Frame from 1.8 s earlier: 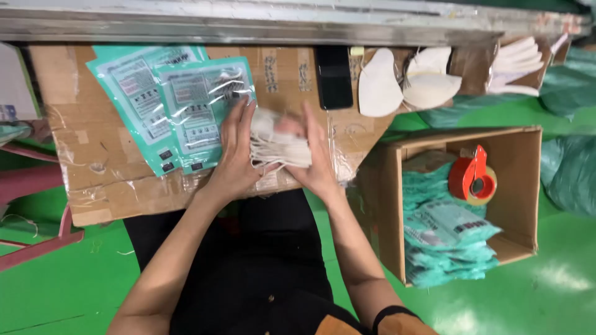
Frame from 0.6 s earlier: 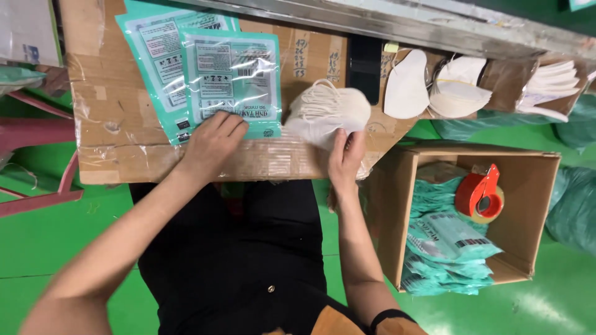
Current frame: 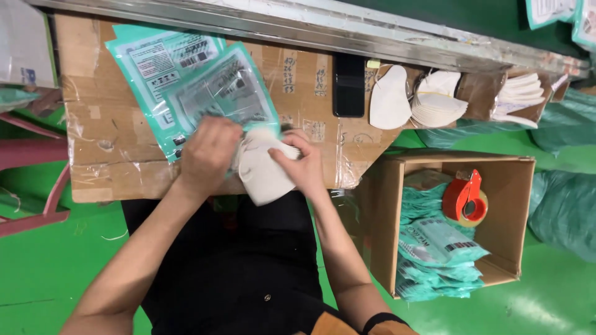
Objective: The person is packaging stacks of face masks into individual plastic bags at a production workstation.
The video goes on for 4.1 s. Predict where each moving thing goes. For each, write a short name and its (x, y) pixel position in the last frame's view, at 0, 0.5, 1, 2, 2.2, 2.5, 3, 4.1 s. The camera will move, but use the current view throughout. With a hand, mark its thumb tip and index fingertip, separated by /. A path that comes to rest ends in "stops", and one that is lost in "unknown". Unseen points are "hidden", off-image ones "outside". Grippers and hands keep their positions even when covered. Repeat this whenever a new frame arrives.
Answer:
stack of white face masks: (266, 167) (260, 148) (259, 79) (268, 196) (258, 184) (265, 183) (314, 151) hidden
teal printed plastic bag: (223, 98) (226, 89) (247, 86) (286, 180) (281, 169) (285, 174) (323, 136) hidden
left hand: (237, 138)/(237, 129) (247, 151)/(219, 129) (278, 175)/(279, 165) (244, 150)/(240, 153) (243, 150)/(244, 154) (263, 158)/(267, 152) (241, 143)/(244, 125) (269, 158)/(271, 154)
right hand: (272, 153)/(275, 146) (266, 143)/(274, 124) (282, 144)/(274, 143) (324, 140)/(324, 142) (306, 148)/(307, 148) (296, 160)/(297, 155) (345, 139)/(346, 125) (403, 82)/(401, 84)

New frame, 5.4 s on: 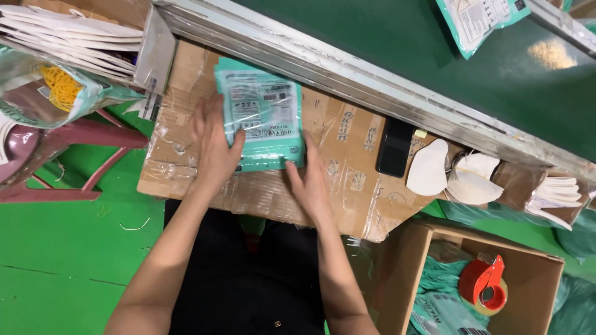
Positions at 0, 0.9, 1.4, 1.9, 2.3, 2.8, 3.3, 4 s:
stack of white face masks: hidden outside (343, 61) (361, 194) (352, 199) (350, 194) (289, 177) (290, 185)
left hand: (238, 131)/(215, 95) (263, 18)/outside (345, 102)/(372, 90) (337, 218)/(347, 149) (341, 211)/(341, 162) (333, 201)/(332, 161) (267, 159)/(274, 146) (273, 168)/(278, 163)
right hand: (290, 161)/(310, 129) (326, 154)/(332, 136) (364, 175)/(409, 149) (347, 215)/(401, 172) (334, 211)/(397, 173) (352, 204)/(366, 182) (312, 169)/(313, 156) (304, 174)/(303, 162)

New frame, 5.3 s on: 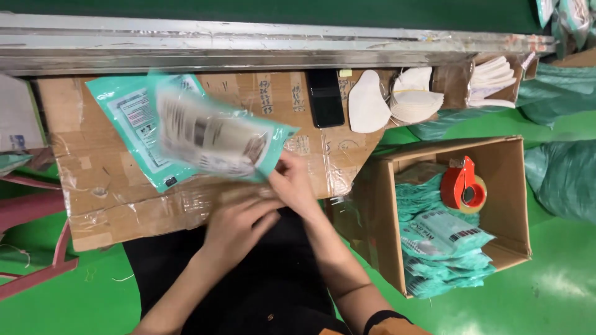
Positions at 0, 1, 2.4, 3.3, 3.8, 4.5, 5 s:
stack of white face masks: (219, 140) (238, 211) hidden hidden hidden hidden hidden
teal printed plastic bag: (216, 130) (248, 193) (244, 202) hidden hidden hidden hidden
left hand: (276, 216)/(280, 201) (204, 190)/(199, 179) (223, 191)/(216, 186) (360, 327)/(363, 324) unknown
right hand: (260, 162)/(256, 158) (283, 155)/(285, 153) (245, 196)/(244, 185) (265, 157)/(262, 148) (258, 162)/(256, 153) (260, 158)/(260, 147) (248, 160)/(247, 148)

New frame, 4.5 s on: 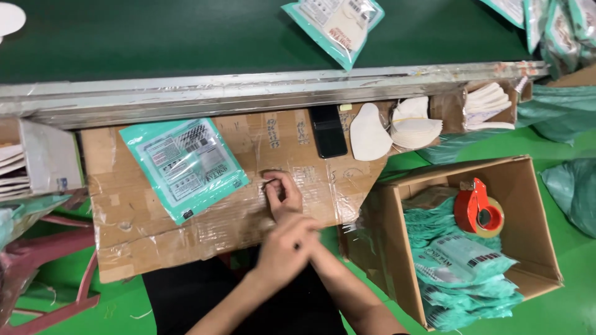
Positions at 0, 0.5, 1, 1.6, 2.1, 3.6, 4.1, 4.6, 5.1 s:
stack of white face masks: hidden hidden hidden (68, 34) hidden (264, 189) (231, 198) (235, 200) (242, 196)
teal printed plastic bag: (183, 167) (183, 167) (183, 167) (183, 167) (183, 167) (183, 167) (172, 164) (168, 167) (226, 142)
left hand: (312, 239)/(316, 226) (282, 230)/(285, 221) (266, 231)/(261, 217) (179, 191)/(120, 171) unknown
right hand: (268, 185)/(267, 175) (257, 188)/(255, 177) (256, 191)/(255, 175) (238, 199)/(244, 166) (247, 189)/(252, 163) (287, 193)/(286, 178) (251, 186)/(246, 178) (248, 186)/(246, 177) (255, 180)/(257, 171)

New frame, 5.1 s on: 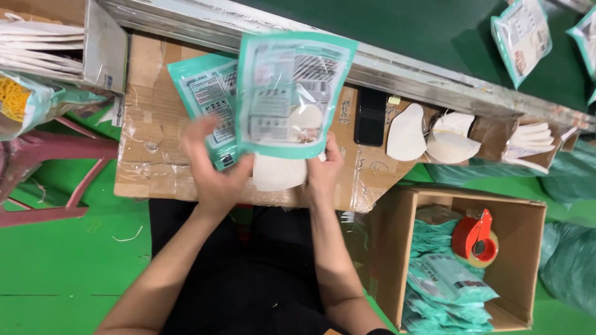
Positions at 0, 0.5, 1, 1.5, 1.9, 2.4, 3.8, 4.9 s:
stack of white face masks: (284, 154) (272, 119) (274, 152) (275, 195) (278, 197) hidden hidden hidden
stack of white face masks: hidden hidden hidden hidden hidden hidden (290, 18) (320, 173)
teal printed plastic bag: (292, 95) (243, 99) (285, 155) (291, 185) (294, 185) (299, 184) outside hidden
left hand: (252, 151)/(236, 129) (262, 151)/(262, 144) (288, 168)/(290, 139) (256, 160)/(255, 152) (265, 163)/(268, 160) (274, 166)/(279, 161) (308, 55)/(323, 42) (303, 191)/(302, 138)
right hand: (298, 143)/(302, 135) (283, 158)/(277, 152) (298, 170)/(307, 153) (333, 157)/(332, 155) (319, 160)/(318, 162) (320, 167)/(319, 166) (369, 134)/(390, 110) (302, 189)/(355, 146)

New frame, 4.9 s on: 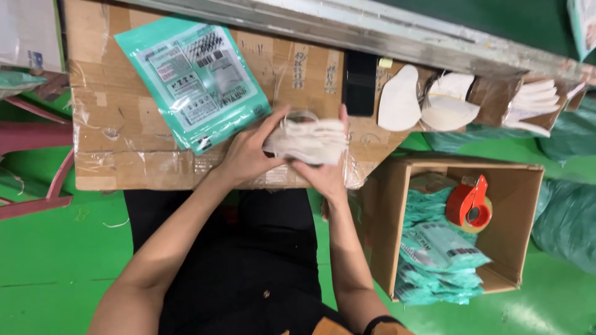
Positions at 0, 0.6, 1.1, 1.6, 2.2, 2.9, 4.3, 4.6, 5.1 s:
stack of white face masks: (307, 141) (317, 117) (248, 124) (267, 135) (256, 90) (278, 130) hidden hidden hidden
teal printed plastic bag: (196, 82) (194, 73) (189, 67) (267, 46) (206, 67) (265, 134) (231, 176) (228, 184) (197, 166)
left hand: (290, 162)/(285, 102) (240, 121)/(237, 110) (227, 117)/(230, 101) (252, 143)/(246, 134) (237, 123)/(232, 113) (239, 139)/(237, 128) (202, 156)/(196, 149) (202, 162)/(199, 156) (191, 162)/(191, 150)
right hand: (288, 160)/(346, 107) (329, 128)/(332, 111) (266, 111)/(266, 95) (282, 115)/(284, 105) (267, 138)/(259, 131) (307, 137)/(318, 120) (273, 178)/(279, 173) (267, 187)/(270, 179) (291, 176)/(288, 161)

